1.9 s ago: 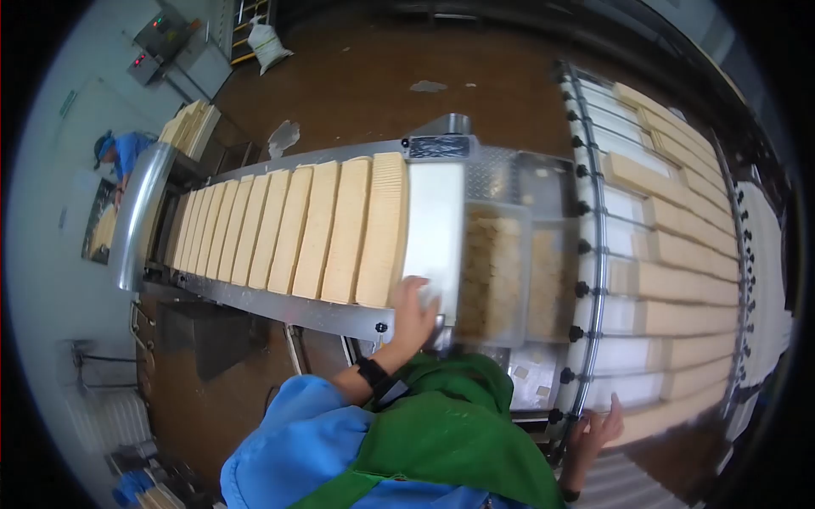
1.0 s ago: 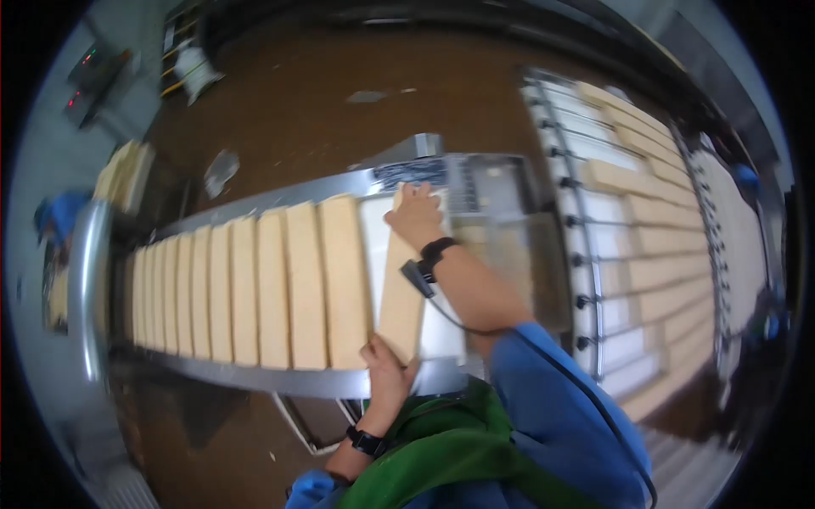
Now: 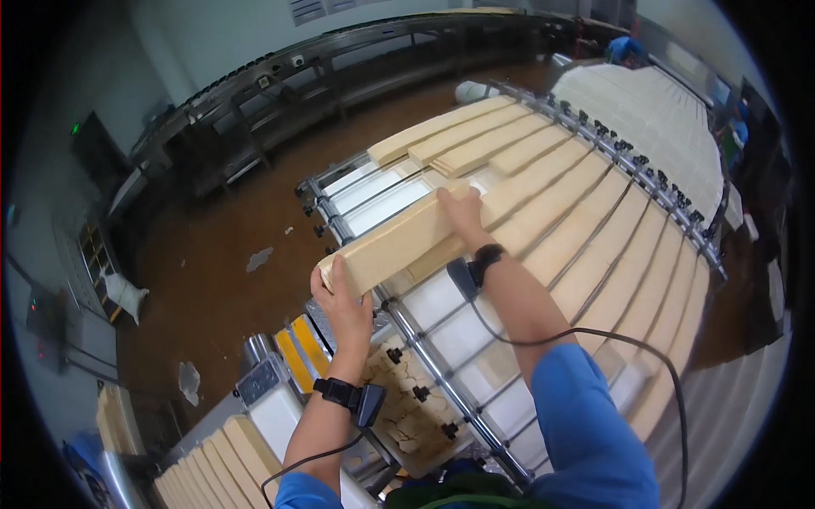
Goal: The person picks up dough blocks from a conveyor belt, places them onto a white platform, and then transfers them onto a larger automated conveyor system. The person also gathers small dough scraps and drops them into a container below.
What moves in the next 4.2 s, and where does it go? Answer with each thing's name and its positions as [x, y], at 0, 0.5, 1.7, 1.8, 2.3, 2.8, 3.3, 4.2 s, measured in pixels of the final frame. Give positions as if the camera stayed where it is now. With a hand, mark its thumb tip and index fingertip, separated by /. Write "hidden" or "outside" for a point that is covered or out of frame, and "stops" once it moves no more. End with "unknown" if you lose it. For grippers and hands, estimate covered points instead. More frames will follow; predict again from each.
long pale dough block: [401, 239] [417, 218] [479, 182] stops
long pale dough block: [255, 456] [255, 456] [255, 456] [255, 456] [296, 455] [297, 462] [308, 462] [588, 444]
left hand: [363, 292]/[336, 256] [369, 256]/[362, 233] [330, 492]/[298, 492] outside outside outside outside/[303, 504] outside/[557, 488]
right hand: [440, 190]/[465, 189] [462, 179]/[471, 180] [424, 317]/[415, 295] [399, 352]/[387, 329] [273, 433]/[260, 405] [254, 437]/[250, 411] [274, 424]/[273, 388] [624, 387]/[643, 372]

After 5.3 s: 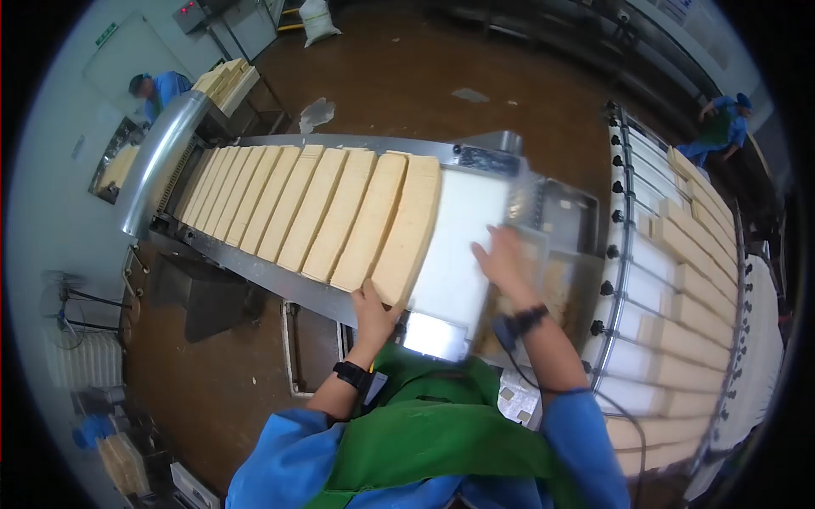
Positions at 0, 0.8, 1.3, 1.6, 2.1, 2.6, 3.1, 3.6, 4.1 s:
long pale dough block: [405, 229] [453, 235] [617, 366] [630, 401] [647, 405] [663, 417] [663, 417] hidden hidden
long pale dough block: [369, 223] [369, 223] [369, 223] [369, 223] [369, 223] [369, 223] [375, 217] [372, 227] [443, 240]
left hand: [400, 304]/[366, 280] [425, 299]/[402, 265] [549, 362]/[576, 327] [581, 410]/[611, 384] [596, 400]/[626, 387] [454, 292]/[438, 268] [372, 284]/[334, 262] [372, 281]/[335, 260] [407, 297]/[386, 259]
right hand: [473, 247]/[491, 224] [476, 194]/[509, 188] [649, 369]/[653, 384] [656, 394]/[653, 399] [660, 394]/[669, 406] [633, 343]/[658, 341] [453, 237]/[469, 212] [365, 174]/[387, 156] [459, 197]/[495, 182]

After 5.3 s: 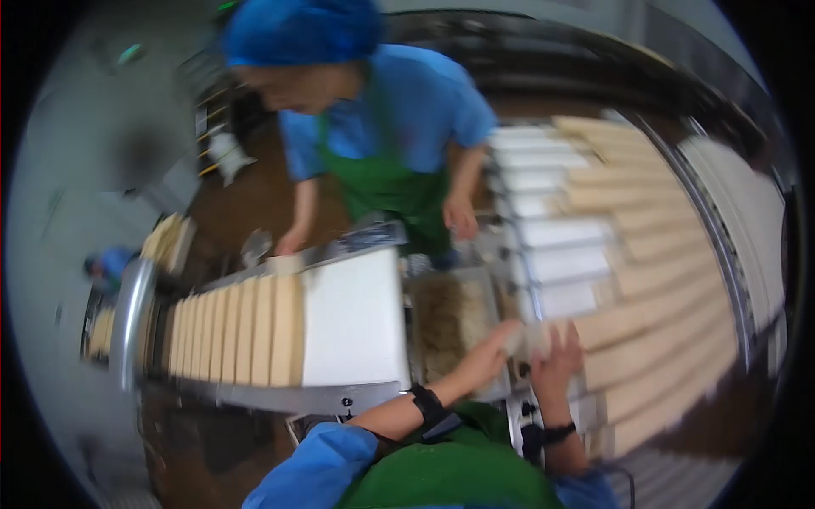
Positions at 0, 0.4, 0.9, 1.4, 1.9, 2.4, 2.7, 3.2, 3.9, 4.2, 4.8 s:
long pale dough block: [592, 331] [617, 329] [621, 333] [598, 332] [605, 330] [610, 331] [611, 329] [598, 327] stops
long pale dough block: [246, 331] [246, 331] [246, 331] [246, 331] [246, 331] [246, 331] [246, 331] [246, 331] [246, 331] [246, 331] [291, 329]
small dough scrap: hidden hidden [430, 393] [427, 393] hidden hidden hidden [408, 385] [410, 394] [373, 388] hidden
left hand: [501, 353]/[514, 321] [433, 392]/[433, 386] [435, 391]/[423, 396] [433, 393]/[420, 397] [432, 393]/[420, 396] [429, 392]/[417, 394] [429, 396]/[420, 396] [413, 383]/[410, 384] [415, 395]/[410, 391] [379, 385]/[381, 384] [297, 382]/[268, 374]
right hand: [535, 352]/[551, 330] [538, 350]/[536, 342] [536, 353]/[536, 345] [538, 356]/[538, 346] [539, 355]/[541, 347] [541, 357]/[543, 349] [539, 350]/[568, 330] [545, 351]/[578, 342] [576, 376]/[608, 362] [578, 376]/[612, 361] [356, 346]/[358, 343]

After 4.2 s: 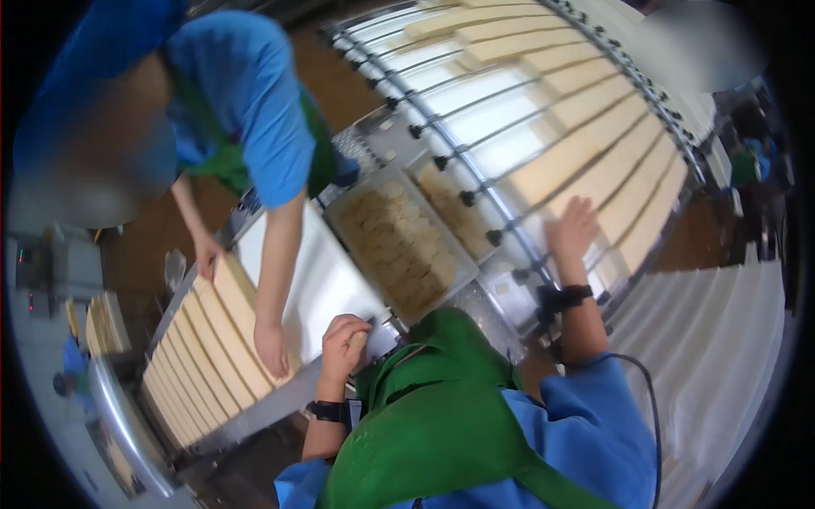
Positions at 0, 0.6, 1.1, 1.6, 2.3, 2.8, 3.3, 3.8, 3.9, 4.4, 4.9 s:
long pale dough block: [232, 337] [248, 326] [251, 321] [267, 305] [431, 168] [483, 117] [508, 105] [521, 97] stops
long pale dough block: [214, 352] [214, 352] [214, 352] [214, 352] [214, 352] [214, 352] [214, 352] [214, 352] [214, 352] [241, 327] [246, 331]
left hand: [362, 331]/[362, 328] [283, 377]/[253, 388] [281, 369]/[250, 381] [289, 366]/[258, 363] [391, 234]/[361, 198] [444, 143]/[433, 119] [466, 131]/[456, 110] [399, 217]/[375, 191] [374, 241]/[345, 222] [289, 368]/[260, 381] [291, 365]/[264, 374]
right hand: [552, 224]/[579, 197] [314, 304]/[314, 299] [214, 300]/[208, 276] [231, 273]/[235, 240] [477, 115]/[511, 115] [528, 87]/[535, 93] [523, 90]/[535, 80] [456, 164]/[455, 138] [431, 180]/[426, 156] [280, 280]/[270, 252] [215, 294]/[207, 268]

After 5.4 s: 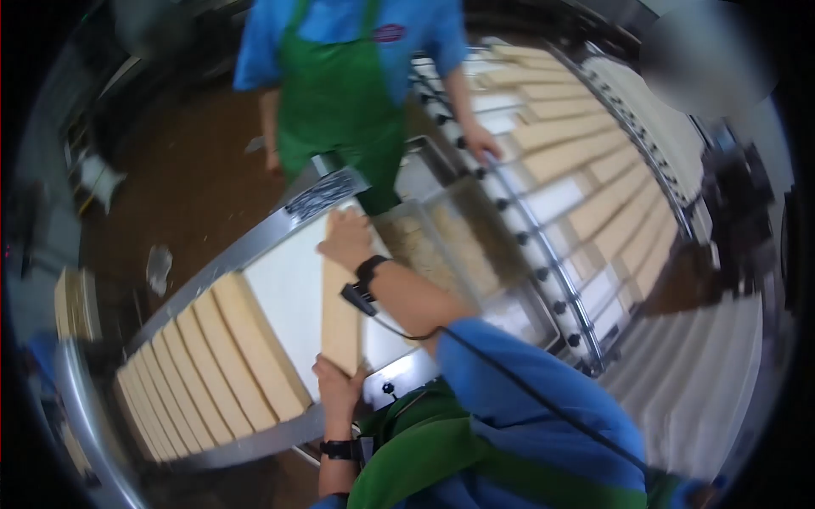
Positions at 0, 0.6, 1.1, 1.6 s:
long pale dough block: [340, 299] [476, 237] [528, 204] [547, 199]
left hand: [361, 368]/[324, 358] [457, 291]/[434, 256] [533, 227]/[524, 190] [544, 213]/[542, 189]
right hand: [321, 250]/[335, 216] [524, 189]/[547, 187] [579, 178]/[579, 184] [577, 178]/[587, 170]

